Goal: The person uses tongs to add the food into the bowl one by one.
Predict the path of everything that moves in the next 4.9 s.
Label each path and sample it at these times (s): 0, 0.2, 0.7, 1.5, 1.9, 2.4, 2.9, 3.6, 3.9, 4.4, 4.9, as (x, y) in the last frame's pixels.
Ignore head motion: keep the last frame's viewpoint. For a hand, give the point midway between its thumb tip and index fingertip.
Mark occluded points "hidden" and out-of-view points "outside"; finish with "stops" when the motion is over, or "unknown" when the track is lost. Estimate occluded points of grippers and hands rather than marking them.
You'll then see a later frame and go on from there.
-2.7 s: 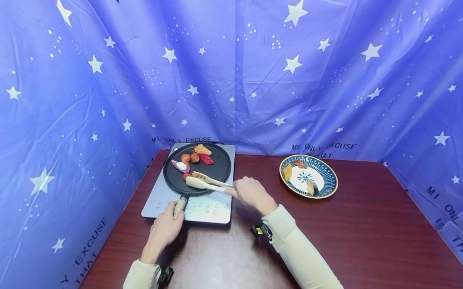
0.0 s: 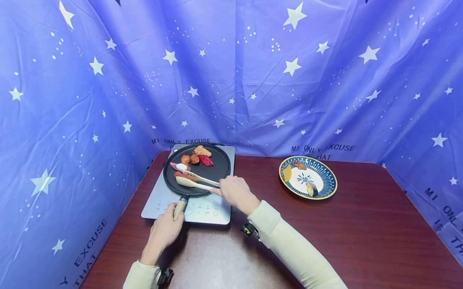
cream kitchen tongs: (203, 183) (202, 183) (200, 182) (199, 182) (201, 182) (208, 182) (227, 178) (271, 172) (286, 172) (299, 176) (305, 180)
right hand: (224, 192) (223, 191) (220, 191) (218, 190) (221, 189) (229, 192) (249, 191) (293, 189) (306, 189) (319, 193) (326, 199)

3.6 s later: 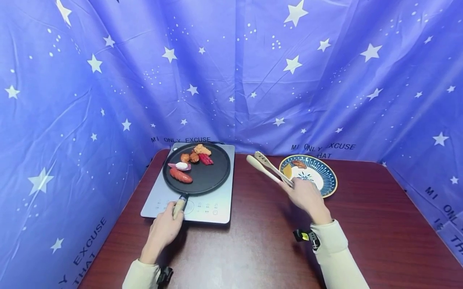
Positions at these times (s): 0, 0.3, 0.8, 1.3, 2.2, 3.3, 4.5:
cream kitchen tongs: (271, 171) (286, 171) (299, 176) (305, 179) (313, 181) (308, 180) (311, 174)
yellow food wedge: (288, 170) (288, 170) (288, 170) (288, 170) (300, 171) (293, 167) (293, 157)
right hand: (293, 188) (307, 188) (319, 192) (326, 198) (334, 198) (329, 198) (332, 192)

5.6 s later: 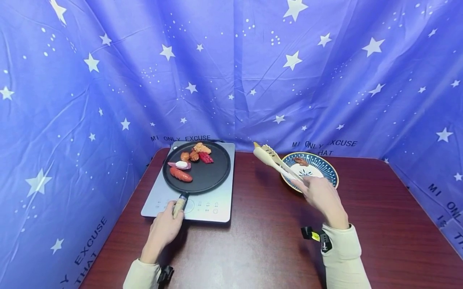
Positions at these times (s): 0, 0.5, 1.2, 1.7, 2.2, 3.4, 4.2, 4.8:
cream kitchen tongs: (280, 166) (263, 167) (247, 172) (238, 174) (232, 175) (226, 178) (217, 176) (212, 173)
yellow food wedge: (260, 149) (242, 151) (225, 157) (215, 161) (210, 164) (205, 168) (198, 165) (193, 163)
right hand: (306, 187) (289, 188) (272, 191) (262, 191) (255, 191) (247, 191) (239, 189) (234, 186)

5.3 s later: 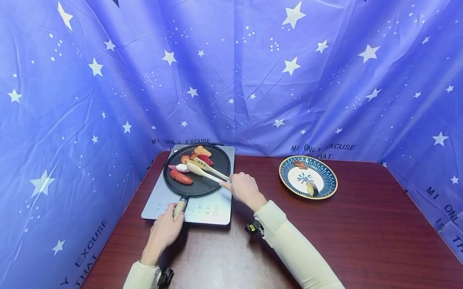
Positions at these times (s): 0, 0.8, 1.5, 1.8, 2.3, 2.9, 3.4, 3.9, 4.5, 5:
cream kitchen tongs: (211, 173) (210, 172) (210, 171) (210, 172) (215, 167) (243, 162) (266, 160) (294, 160) (313, 169) (316, 171)
right hand: (232, 186) (231, 184) (230, 183) (231, 183) (236, 180) (264, 177) (290, 171) (317, 173) (339, 176) (339, 179)

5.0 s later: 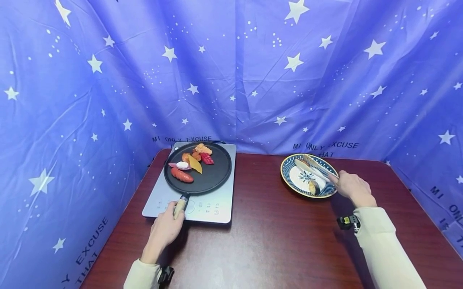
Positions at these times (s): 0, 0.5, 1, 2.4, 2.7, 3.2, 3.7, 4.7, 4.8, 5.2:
right hand: (341, 178) (337, 186) (339, 191) stops

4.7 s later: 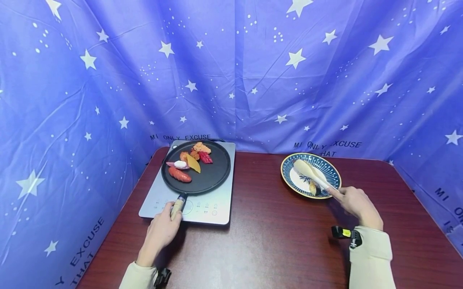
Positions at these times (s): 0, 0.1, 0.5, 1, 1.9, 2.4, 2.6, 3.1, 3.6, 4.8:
cream kitchen tongs: (318, 177) (318, 177) (320, 175) (317, 173) (313, 170) (300, 167) (294, 165) (272, 162) (252, 166) (236, 175)
brown meat piece: (301, 166) (301, 165) (302, 162) (298, 158) (291, 153) (278, 150) (271, 148) (249, 148) (230, 156) (216, 167)
right hand: (339, 197) (339, 197) (340, 195) (340, 194) (337, 190) (325, 186) (319, 184) (297, 180) (278, 183) (258, 189)

